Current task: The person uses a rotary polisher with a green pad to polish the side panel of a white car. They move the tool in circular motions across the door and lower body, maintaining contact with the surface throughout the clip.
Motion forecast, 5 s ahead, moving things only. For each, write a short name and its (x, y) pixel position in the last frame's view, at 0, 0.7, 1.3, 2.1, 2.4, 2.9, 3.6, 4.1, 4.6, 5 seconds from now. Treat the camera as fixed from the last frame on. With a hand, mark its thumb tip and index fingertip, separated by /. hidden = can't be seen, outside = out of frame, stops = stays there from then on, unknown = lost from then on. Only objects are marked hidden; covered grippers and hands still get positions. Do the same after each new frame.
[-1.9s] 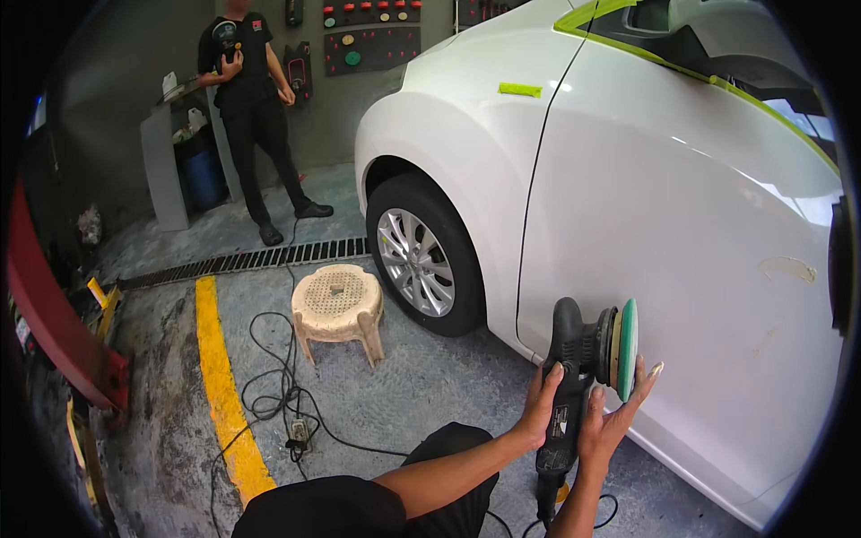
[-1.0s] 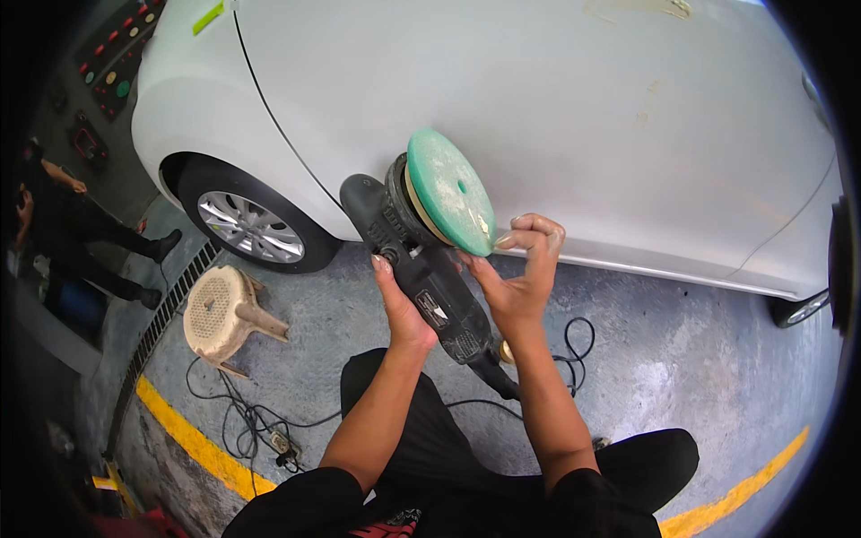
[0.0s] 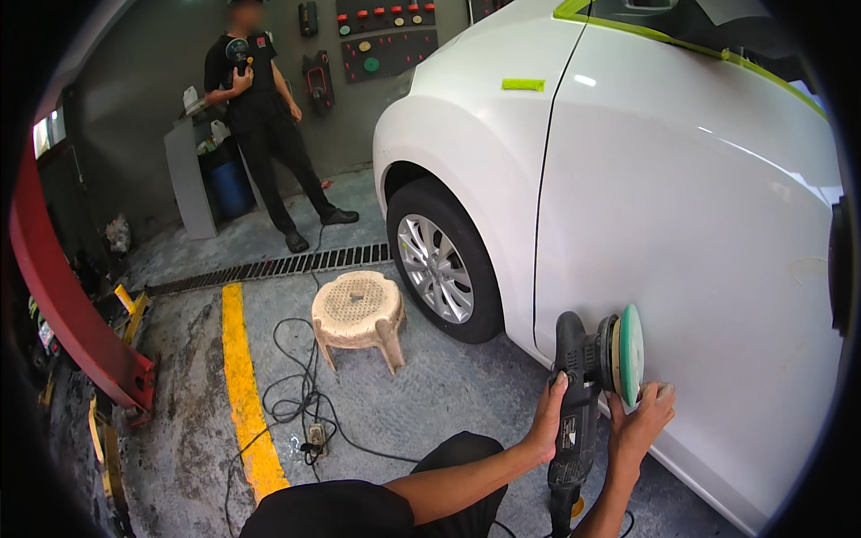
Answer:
black rotary polisher with green pad: (581, 387) (581, 386) (577, 383) (577, 384) (575, 381) (568, 376) (555, 372) (563, 375) (575, 382) (575, 380)
left hand: (559, 376)/(588, 383) (557, 371)/(591, 382) (554, 367)/(586, 377) (550, 367)/(587, 380) (548, 366)/(585, 377) (537, 362)/(579, 373) (518, 352)/(569, 366) (527, 353)/(576, 369) (544, 364)/(588, 377) (546, 364)/(588, 379)
right hand: (615, 400)/(639, 395) (613, 412)/(628, 388) (613, 429)/(628, 415) (624, 412)/(639, 392) (630, 410)/(644, 385) (614, 407)/(628, 382) (611, 443)/(625, 427) (612, 437)/(639, 400) (613, 414)/(626, 390) (633, 412)/(645, 393)

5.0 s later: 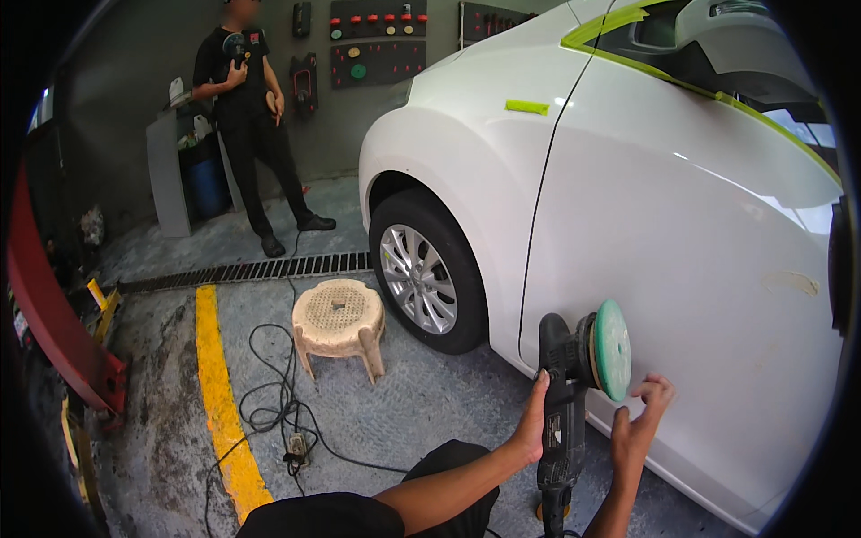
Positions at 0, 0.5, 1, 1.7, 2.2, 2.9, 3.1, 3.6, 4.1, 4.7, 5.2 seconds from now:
black rotary polisher with green pad: (566, 387) (552, 387) (561, 396) (558, 396) (565, 393) (561, 380) (555, 382) (580, 406) (620, 471) (656, 484) (619, 492)
left hand: (539, 373)/(578, 387) (514, 363)/(566, 380) (525, 363)/(567, 371) (525, 363)/(570, 378) (527, 367)/(574, 385) (528, 367)/(571, 375) (521, 370)/(560, 372) (578, 416)/(582, 403) (646, 498)/(623, 462) (693, 514)/(663, 466) (656, 492)/(640, 475)
right hand: (622, 416)/(634, 397) (617, 419)/(621, 401) (613, 406)/(613, 398) (631, 402)/(647, 376) (619, 410)/(623, 391) (574, 464)/(605, 429) (537, 481)/(592, 435) (571, 509)/(612, 464) outside/(633, 501) (632, 530)/(670, 488) (606, 537)/(633, 500)

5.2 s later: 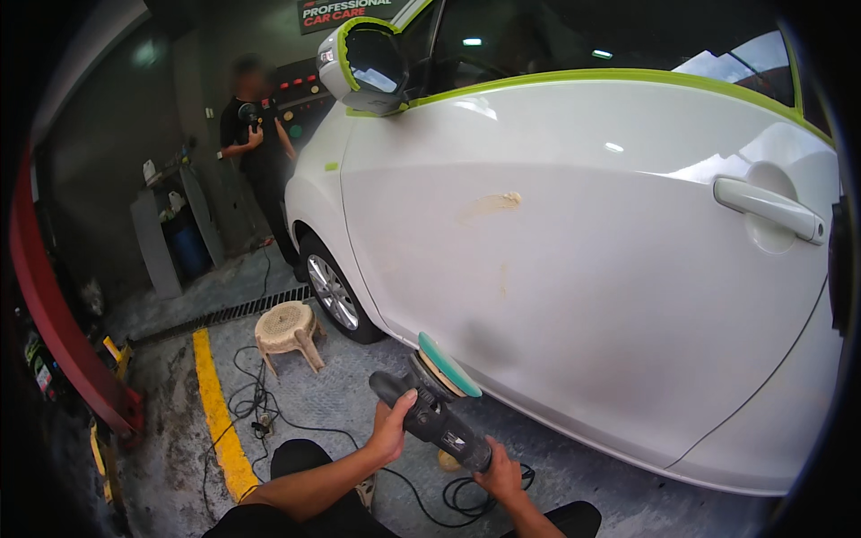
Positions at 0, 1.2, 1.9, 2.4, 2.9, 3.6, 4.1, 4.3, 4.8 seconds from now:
left hand: (411, 391)/(417, 384) (426, 394)/(426, 388) (430, 395)/(425, 386) (422, 394)/(421, 385) stops

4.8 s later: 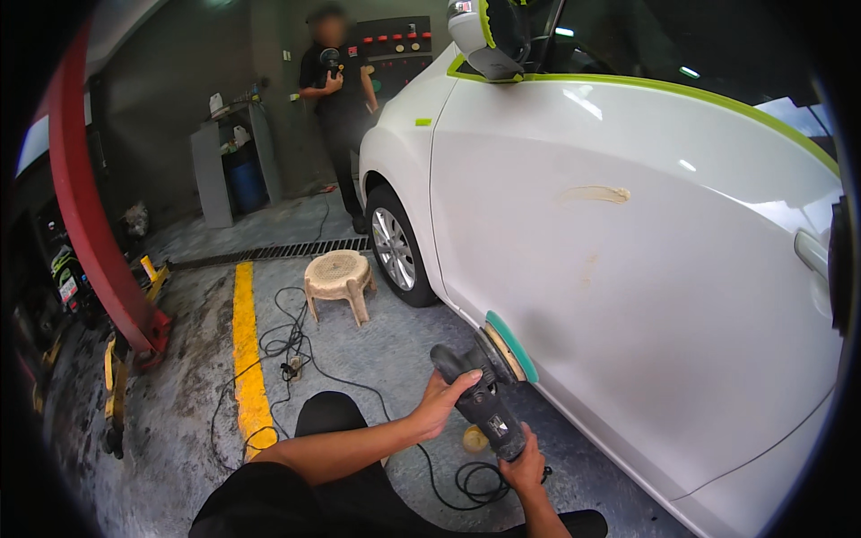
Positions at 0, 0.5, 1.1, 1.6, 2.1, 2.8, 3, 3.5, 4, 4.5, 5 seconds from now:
black rotary polisher with green pad: (483, 386) (492, 386) (493, 367) (493, 352) (499, 378) (517, 372) (512, 371) (508, 374) (498, 376) (489, 347) (660, 301)
left hand: (475, 374)/(475, 365) (487, 368)/(474, 352) (522, 389)/(474, 360) (503, 387)/(460, 357) (501, 385)/(468, 361) (512, 381)/(477, 351) (508, 381)/(472, 349) (508, 386)/(473, 351) (502, 386)/(478, 357) (500, 377)/(460, 322) (671, 363)/(644, 257)
right hand: (501, 458)/(526, 425) (509, 454)/(530, 421) (452, 435)/(476, 417) (458, 430)/(483, 408) (482, 431)/(512, 405) (498, 429)/(525, 407) (498, 431)/(525, 407) (498, 432)/(527, 406) (498, 434)/(528, 405) (507, 441)/(546, 412) (583, 435)/(636, 407)

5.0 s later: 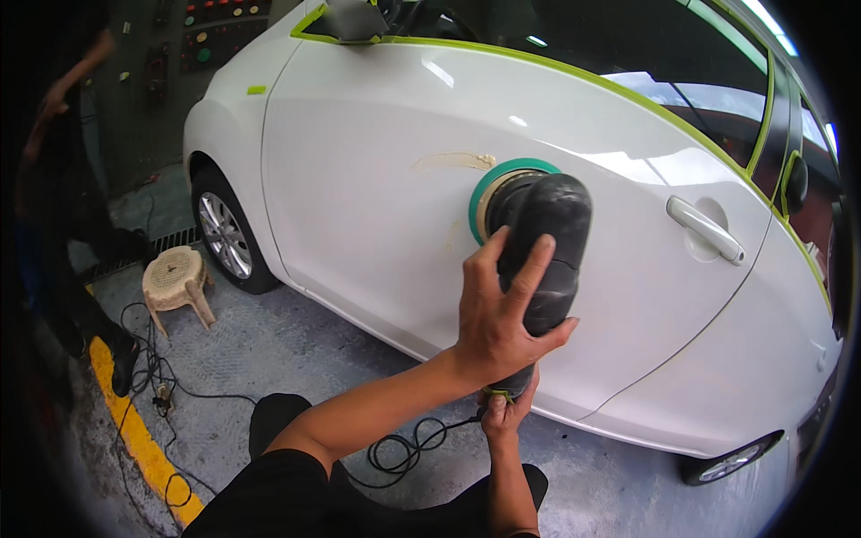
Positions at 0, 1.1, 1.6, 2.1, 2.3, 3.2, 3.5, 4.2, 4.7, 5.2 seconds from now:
black rotary polisher with green pad: (535, 262) (484, 202) (450, 188) (307, 160) (274, 157) (518, 235) (613, 277) (494, 214) (348, 174) (260, 173)
left hand: (563, 318)/(538, 233) (506, 224)/(489, 142) (468, 221)/(464, 158) (307, 157)/(288, 113) (273, 136)/(252, 107) (550, 223)/(544, 160) (643, 285)/(663, 231) (526, 227)/(521, 163) (354, 171)/(335, 119) (256, 153)/(237, 128)
right hand: (484, 393)/(523, 355) (447, 326)/(497, 304) (408, 313)/(456, 293) (299, 256)/(348, 226) (276, 234)/(317, 197) (478, 335)/(533, 308) (565, 376)/(589, 350) (452, 323)/(499, 304) (334, 268)/(391, 250) (271, 241)/(306, 204)

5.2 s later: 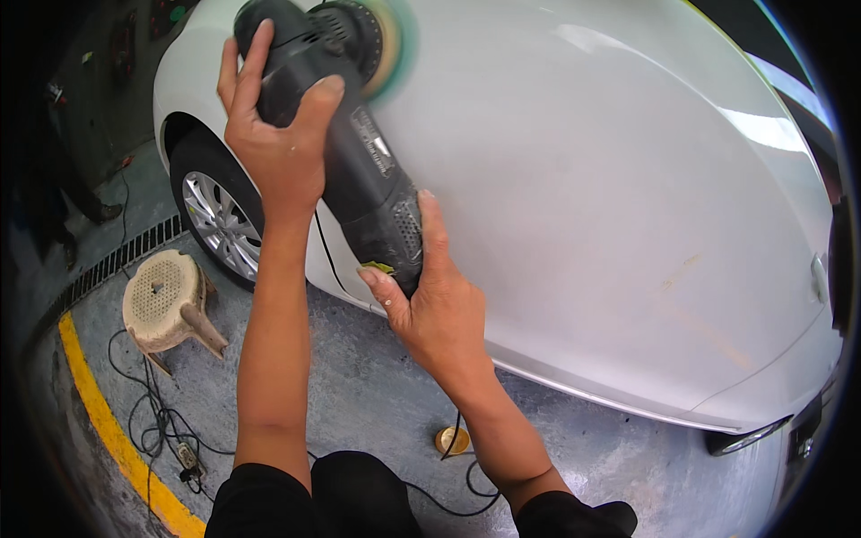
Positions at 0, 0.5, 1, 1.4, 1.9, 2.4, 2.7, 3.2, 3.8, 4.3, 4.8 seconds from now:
black rotary polisher with green pad: (343, 128) (506, 179) (610, 219) (411, 163) (483, 223) (727, 320) (729, 339) (656, 292) (498, 224) (369, 179) (635, 266)
left hand: (336, 81)/(282, 22) (550, 192)/(514, 76) (636, 262)/(691, 201) (426, 156)/(391, 52) (522, 233)/(473, 132) (737, 362)/(778, 340) (737, 370)/(774, 358) (679, 336)/(732, 313) (532, 255)/(553, 184) (382, 169)/(334, 98) (675, 297)/(717, 244)
right hand: (369, 274)/(441, 196) (499, 357)/(568, 290) (523, 379)/(574, 326) (391, 321)/(467, 264) (488, 367)/(549, 306) (670, 425)/(681, 389) (666, 425)/(673, 391) (592, 408)/(617, 364) (468, 363)/(533, 317) (397, 315)/(457, 258) (571, 391)/(616, 341)

